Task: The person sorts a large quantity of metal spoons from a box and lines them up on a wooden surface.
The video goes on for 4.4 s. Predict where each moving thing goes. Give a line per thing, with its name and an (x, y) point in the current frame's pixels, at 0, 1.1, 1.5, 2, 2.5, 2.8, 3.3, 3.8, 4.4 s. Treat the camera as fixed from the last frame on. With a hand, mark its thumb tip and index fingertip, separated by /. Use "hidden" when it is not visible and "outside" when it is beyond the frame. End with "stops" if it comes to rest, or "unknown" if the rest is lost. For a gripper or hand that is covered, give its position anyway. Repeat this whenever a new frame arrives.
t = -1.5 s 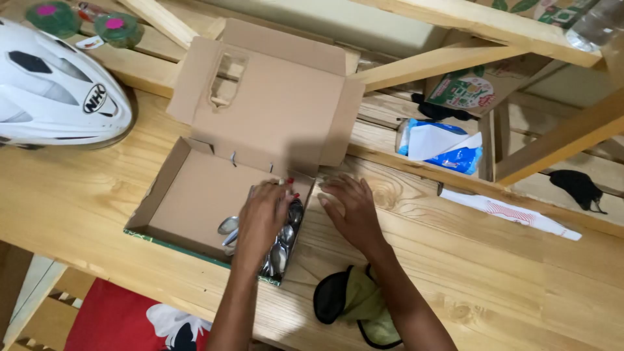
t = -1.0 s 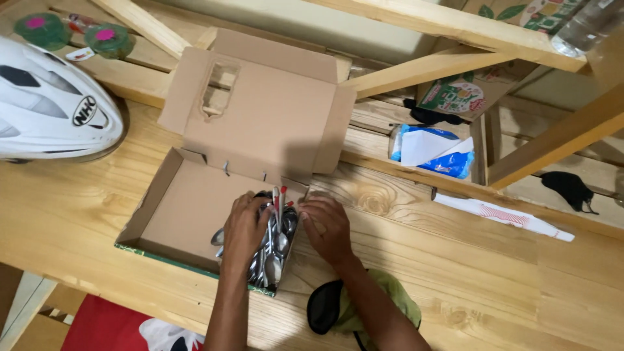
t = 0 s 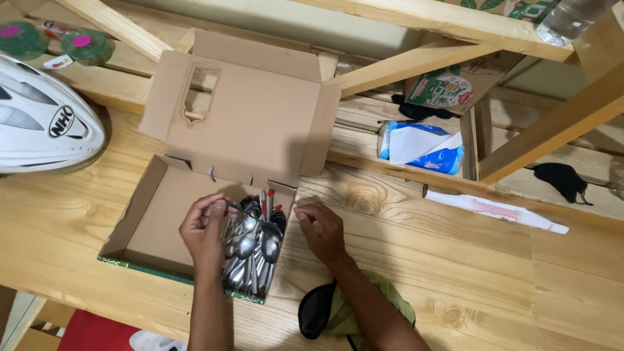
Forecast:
metal spoon: (232, 211) (305, 205) (318, 208) (314, 212) (315, 214) (313, 213) (313, 203) stops
left hand: (222, 203)/(222, 195) (278, 237)/(278, 236) (267, 224)/(271, 222) (264, 222)/(265, 216) (264, 221)/(262, 210) (266, 224)/(262, 211) (265, 224)/(260, 209) stops
right hand: (301, 214)/(298, 210) (336, 190)/(330, 193) (336, 191)/(338, 191) (325, 197)/(329, 199) (320, 206)/(327, 205) (309, 222)/(318, 209) (308, 215)/(317, 193) (305, 216)/(313, 188) (307, 219)/(312, 189)

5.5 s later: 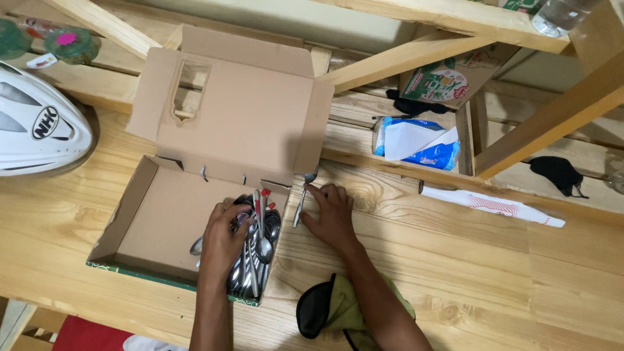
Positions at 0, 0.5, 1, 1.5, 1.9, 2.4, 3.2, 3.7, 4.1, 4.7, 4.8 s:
metal spoon with red tip: hidden hidden (248, 210) (221, 197) (254, 203) (271, 222) (323, 189) (320, 192) stops
left hand: (250, 221)/(246, 206) (253, 225)/(247, 213) (243, 215)/(242, 206) (205, 213)/(203, 197) (238, 227)/(236, 202) (245, 238)/(244, 212) (242, 230)/(253, 204) (248, 232)/(257, 208) stops
right hand: (302, 217)/(306, 187) (301, 218)/(305, 187) (305, 206)/(311, 183) (311, 198)/(316, 183) (312, 199)/(314, 182) (287, 219)/(290, 209) (316, 198)/(321, 191) (316, 202)/(321, 198) (315, 205)/(324, 202) (315, 206)/(323, 192) (315, 207)/(323, 193)

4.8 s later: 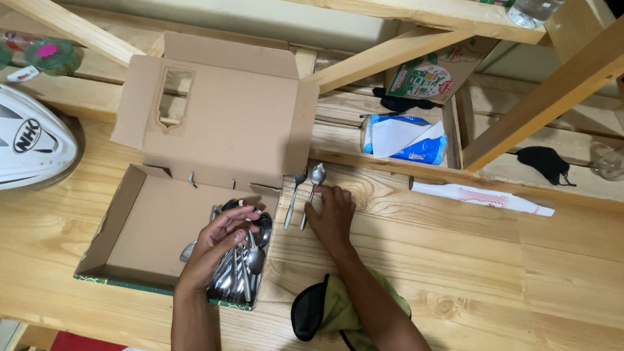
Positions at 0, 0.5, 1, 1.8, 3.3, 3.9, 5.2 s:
left hand: (245, 232)/(251, 208) (246, 232)/(252, 209) (247, 233)/(253, 209) (248, 232)/(254, 210) (241, 218)/(237, 202) (243, 225)/(240, 208) (196, 213)/(195, 208)

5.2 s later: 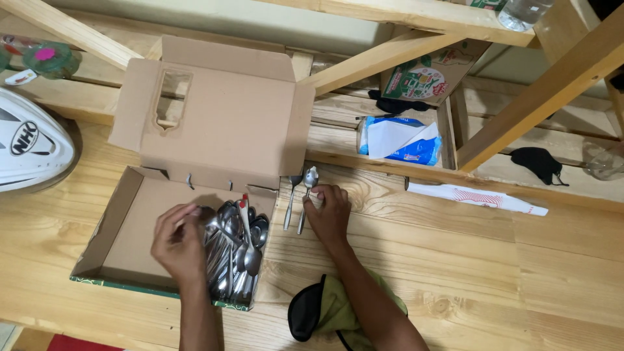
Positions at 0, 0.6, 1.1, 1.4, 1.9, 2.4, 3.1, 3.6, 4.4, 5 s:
metal spoon with red tip: (222, 230) (228, 234) (271, 258) (272, 262) (310, 217) (317, 209) (318, 209) (320, 207) (323, 200) (324, 199)
left hand: (194, 213)/(193, 208) (189, 210)/(180, 204) (247, 228)/(243, 216) (255, 235)/(252, 224) (236, 224)/(240, 220) (238, 225)/(243, 217) stops
right hand: (306, 200)/(314, 193) (309, 196)/(309, 194) (276, 233)/(271, 220) (273, 242)/(270, 233) (314, 196)/(314, 188) (325, 188)/(329, 183) (325, 194)/(330, 188) (319, 208)/(326, 188) (323, 201)/(327, 185) (323, 199)/(327, 183)

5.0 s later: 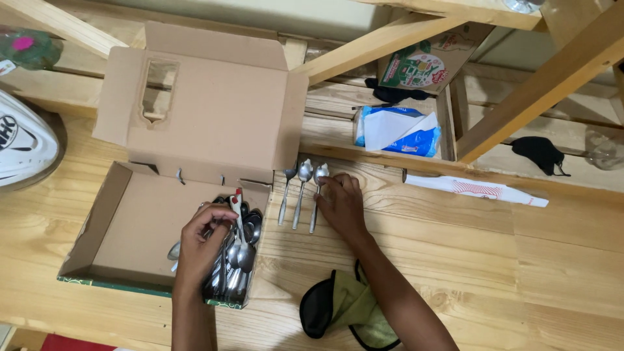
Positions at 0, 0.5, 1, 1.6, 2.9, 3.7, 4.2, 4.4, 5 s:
metal spoon with red tip: (317, 197) (317, 197) (316, 197) (317, 199) (322, 197) (322, 197) (322, 197) (322, 197) (335, 195)
metal spoon with red tip: hidden hidden hidden hidden (219, 216) (253, 221) (288, 209) (328, 204) (343, 209)
left hand: (229, 224)/(235, 217) (228, 224)/(235, 216) (224, 222)/(231, 214) (236, 227)/(229, 207) (206, 216)/(180, 183) (220, 216)/(220, 209) (246, 238)/(251, 237) (244, 234)/(249, 232) (238, 224)/(242, 221)
right hand: (317, 197)/(321, 180) (317, 197)/(320, 180) (316, 195)/(319, 179) (320, 189)/(324, 177) (324, 191)/(323, 183) (296, 225)/(291, 213) (324, 192)/(322, 196) (345, 177)/(342, 179) (353, 176)/(353, 178)

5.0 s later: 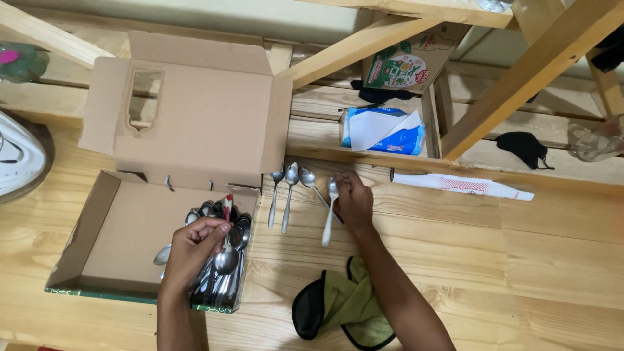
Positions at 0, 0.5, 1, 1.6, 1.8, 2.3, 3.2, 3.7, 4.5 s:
metal spoon with red tip: (321, 197) (309, 196) (305, 198) (305, 198) (305, 198) (305, 198) (302, 199) stops
metal spoon with red tip: (331, 211) (315, 224) (314, 223) (323, 216) (318, 220) (318, 218) (316, 216) (314, 217) (313, 205)
left hand: (226, 229)/(230, 227) (227, 227)/(231, 225) (223, 224)/(227, 217) (281, 240)/(284, 223) (283, 242)/(287, 227) (285, 238)/(284, 227) (292, 240)/(292, 229) (298, 245)/(299, 234) (309, 250)/(310, 238)
right hand: (338, 178)/(339, 180) (316, 189)/(315, 192) (315, 189)/(313, 192) (327, 183)/(325, 183) (318, 187)/(319, 187) (319, 185)/(319, 185) (321, 184)/(321, 181) (317, 185)/(316, 183) (323, 188)/(323, 179)

